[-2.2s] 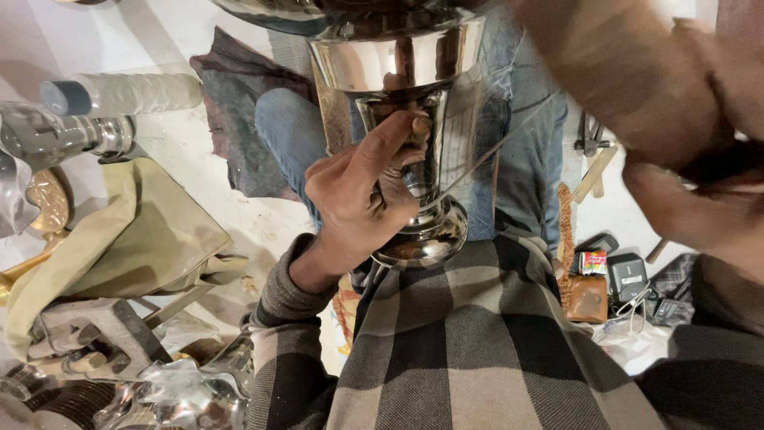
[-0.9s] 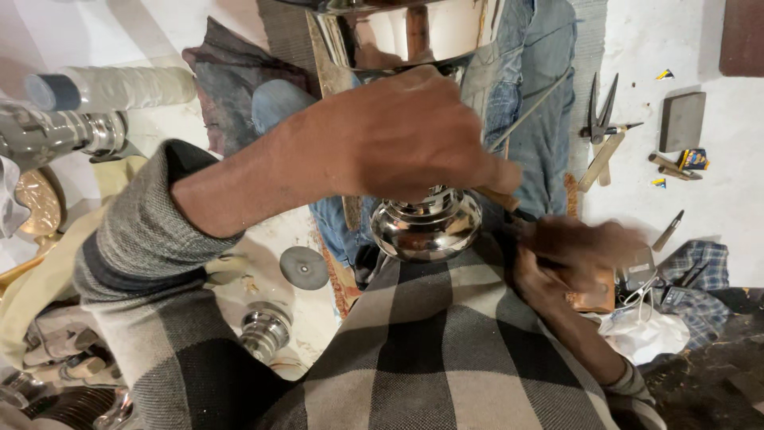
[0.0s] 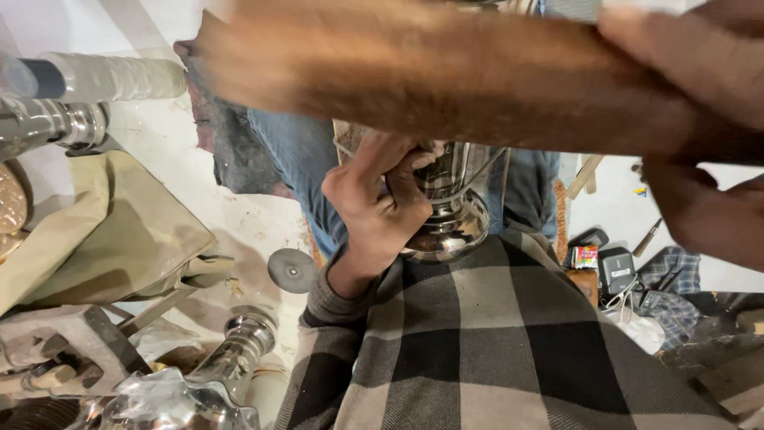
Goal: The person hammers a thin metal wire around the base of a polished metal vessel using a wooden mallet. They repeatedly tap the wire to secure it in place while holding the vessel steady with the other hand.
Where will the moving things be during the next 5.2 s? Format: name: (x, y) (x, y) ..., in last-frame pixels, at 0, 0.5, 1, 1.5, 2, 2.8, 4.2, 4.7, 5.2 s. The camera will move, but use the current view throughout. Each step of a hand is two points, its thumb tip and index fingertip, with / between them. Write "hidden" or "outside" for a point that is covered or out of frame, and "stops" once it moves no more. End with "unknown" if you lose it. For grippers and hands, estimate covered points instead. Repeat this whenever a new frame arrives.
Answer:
wooden mallet stick: (501, 81) (585, 80) (717, 113) (620, 214) (581, 250) (586, 158) (574, 125) (604, 147) (649, 202)
small metal chisel: (425, 147) (460, 133) (500, 144) (505, 168) (507, 203) hidden hidden (500, 143) (493, 165)
left hand: (396, 165)/(409, 141) (410, 163)/(453, 111) (430, 158)/(489, 124) (455, 140)/(509, 145) (451, 157)/(531, 177) (420, 193)/(455, 143) (411, 156)/(477, 123) (424, 159)/(493, 118) (420, 152)/(515, 147)
right hand: (657, 147)/(600, 58) (600, 171)/(605, 70) (612, 190)/(637, 139) (572, 253)/(609, 211) (548, 260)/(589, 251) (674, 210)/(630, 208) (652, 186)/(680, 104) (621, 212)/(652, 134) (599, 255)/(649, 208)

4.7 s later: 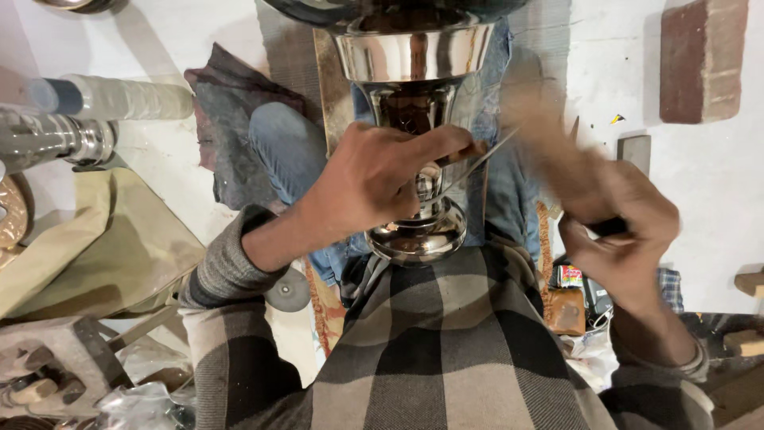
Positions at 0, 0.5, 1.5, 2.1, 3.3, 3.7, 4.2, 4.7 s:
wooden mallet stick: (559, 161) (604, 211) (564, 277) (574, 281) (562, 165) (532, 220) (640, 51) hidden
small metal chisel: (466, 153) (465, 176) (465, 208) (461, 211) (463, 172) (408, 161) (346, 175) (345, 158)
left hand: (403, 168)/(457, 131) (402, 165)/(483, 160) (445, 192)/(482, 205) (419, 171)/(473, 207) (408, 181)/(444, 154) (391, 160)/(405, 166) (361, 191)/(340, 163) (357, 169)/(342, 144)
right hand: (578, 218)/(596, 149) (566, 261)/(602, 215) (527, 253)/(545, 251) (539, 257)/(556, 259) (587, 201)/(599, 156) (553, 239)/(565, 206) (570, 67)/(605, 17) unknown

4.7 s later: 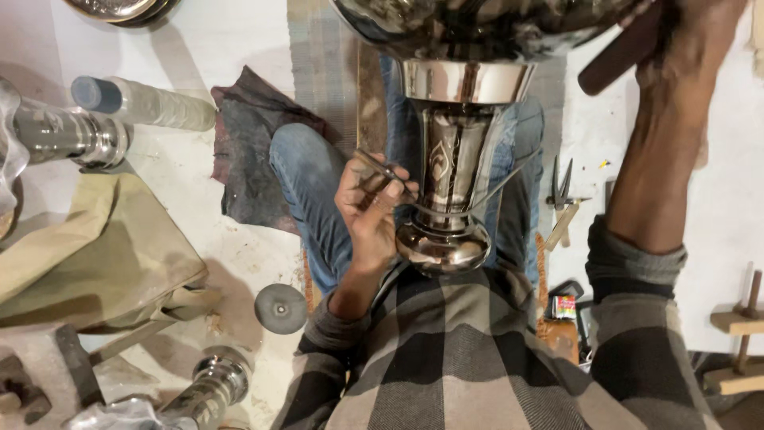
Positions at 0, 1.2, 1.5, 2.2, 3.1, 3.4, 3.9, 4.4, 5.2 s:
wooden mallet stick: hidden (451, 96) (502, 102) (563, 148) (569, 185) (546, 127) (454, 84) (463, 115) (491, 111)
small metal chisel: (384, 171) hidden hidden hidden (423, 112) (421, 123) hidden hidden hidden
left hand: (396, 181)/(383, 159) (419, 139)/(417, 137) (425, 135)/(428, 128) (455, 146)/(509, 102) (436, 124)/(427, 97) (427, 119)/(423, 103) (418, 136)/(416, 136) (424, 148)/(418, 149) (416, 144)/(405, 159)

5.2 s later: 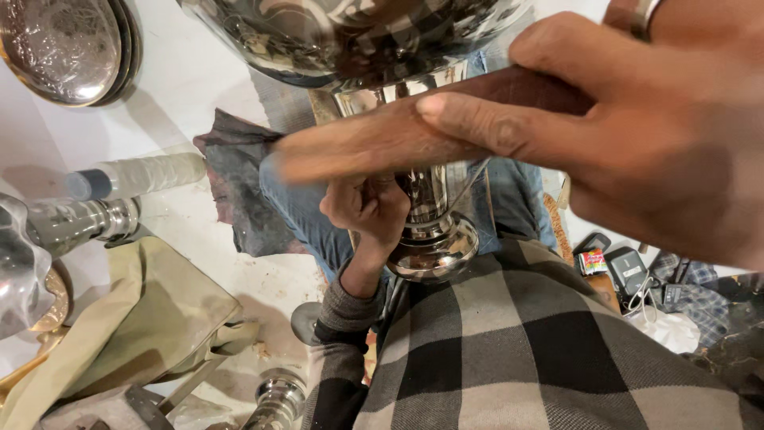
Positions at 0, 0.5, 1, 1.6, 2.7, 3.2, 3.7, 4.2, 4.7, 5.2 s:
wooden mallet stick: (418, 131) (422, 109) (476, 92) (551, 111) (530, 163) (427, 77) (408, 100) (436, 110) (414, 114) (457, 93)
small metal chisel: hidden hidden hidden (454, 118) (366, 139) (384, 137) hidden hidden hidden (398, 148)
left hand: (377, 158)/(371, 175) (376, 152)/(375, 171) (383, 157)/(390, 136) (417, 171)/(440, 103) (389, 148)/(372, 130) (379, 145)/(383, 130) (385, 158)/(384, 130) (387, 153)/(384, 140) (380, 161)/(376, 151) (386, 163)/(391, 144)
right hand: (565, 128)/(451, 108) (589, 125)/(479, 75) (612, 110)/(530, 67) (587, 157)/(581, 93) (532, 208)/(554, 163) (571, 129)/(480, 43) (559, 125)/(429, 65) (590, 127)/(455, 75) (577, 131)/(476, 80) (595, 107)/(516, 41)

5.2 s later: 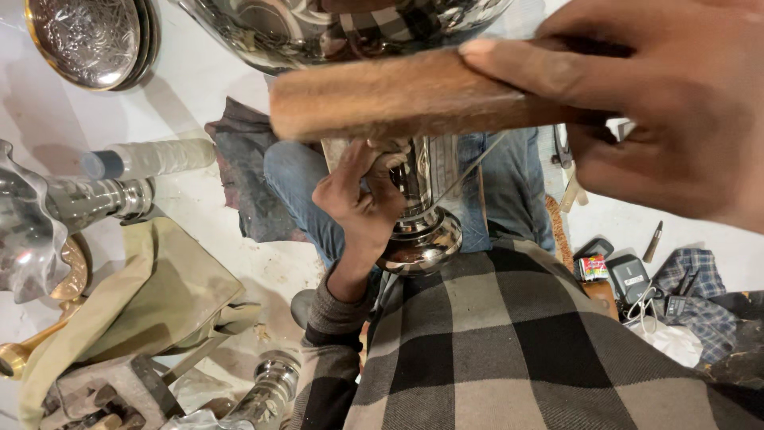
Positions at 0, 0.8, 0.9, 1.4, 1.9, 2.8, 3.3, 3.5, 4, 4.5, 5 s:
wooden mallet stick: (430, 92) (594, 71) (542, 111) (527, 194) (507, 127) (407, 87) (439, 94) (436, 81) (477, 107) (507, 114) (540, 157)
small metal chisel: (384, 143) (429, 121) (438, 124) (465, 158) (376, 144) (383, 139) (388, 151) (392, 146) (405, 145) (417, 139) (448, 146)
left hand: (373, 157)/(377, 139) (398, 173)/(415, 110) (404, 167)/(427, 120) (413, 149)/(461, 136) (376, 145)/(367, 125) (375, 155)/(379, 144) (374, 160)/(381, 148) (377, 167)/(388, 152) (387, 180)/(397, 133) (395, 179)/(417, 121) (411, 169)/(452, 126)
right hand: (566, 110)/(481, 44) (596, 146)/(575, 108) (596, 159)/(595, 108) (525, 235)/(551, 194) (532, 189)/(537, 126) (557, 127)/(464, 61) (573, 128)/(480, 70) (565, 137)/(485, 74) (576, 134)/(510, 59) (596, 148)/(558, 85) (576, 209)/(579, 142)

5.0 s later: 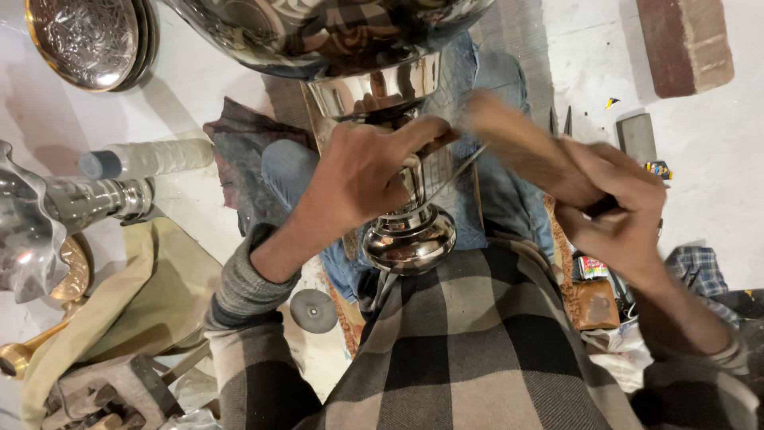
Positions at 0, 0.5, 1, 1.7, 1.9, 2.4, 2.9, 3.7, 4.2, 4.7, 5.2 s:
wooden mallet stick: (534, 153) (595, 217) (519, 90) (369, 101) (410, 116) (410, 132) (459, 69) (560, 89) (527, 167) (465, 116) (373, 107)
small metal chisel: (438, 142) (381, 139) (383, 137) (380, 156) (377, 160) (391, 153) (404, 147) (446, 150) (375, 138) (392, 144) (381, 160)
left hand: (402, 166)/(442, 121) (396, 145)/(389, 110) (371, 156)/(377, 123) (372, 164)/(377, 162) (371, 165)/(374, 159) (374, 173)/(382, 160) (380, 189)/(392, 136) (398, 182)/(432, 140) (384, 149)/(390, 116) (371, 172)/(378, 128) (374, 173)/(381, 163)
right hand: (571, 206)/(573, 137) (509, 241)/(538, 222) (548, 170)/(554, 88) (545, 143)/(443, 86) (556, 138)/(457, 80) (539, 145)/(454, 85) (538, 142)/(507, 80) (549, 192)/(547, 137) (506, 235)/(527, 181) (528, 183)/(516, 112) (511, 148)/(418, 87)

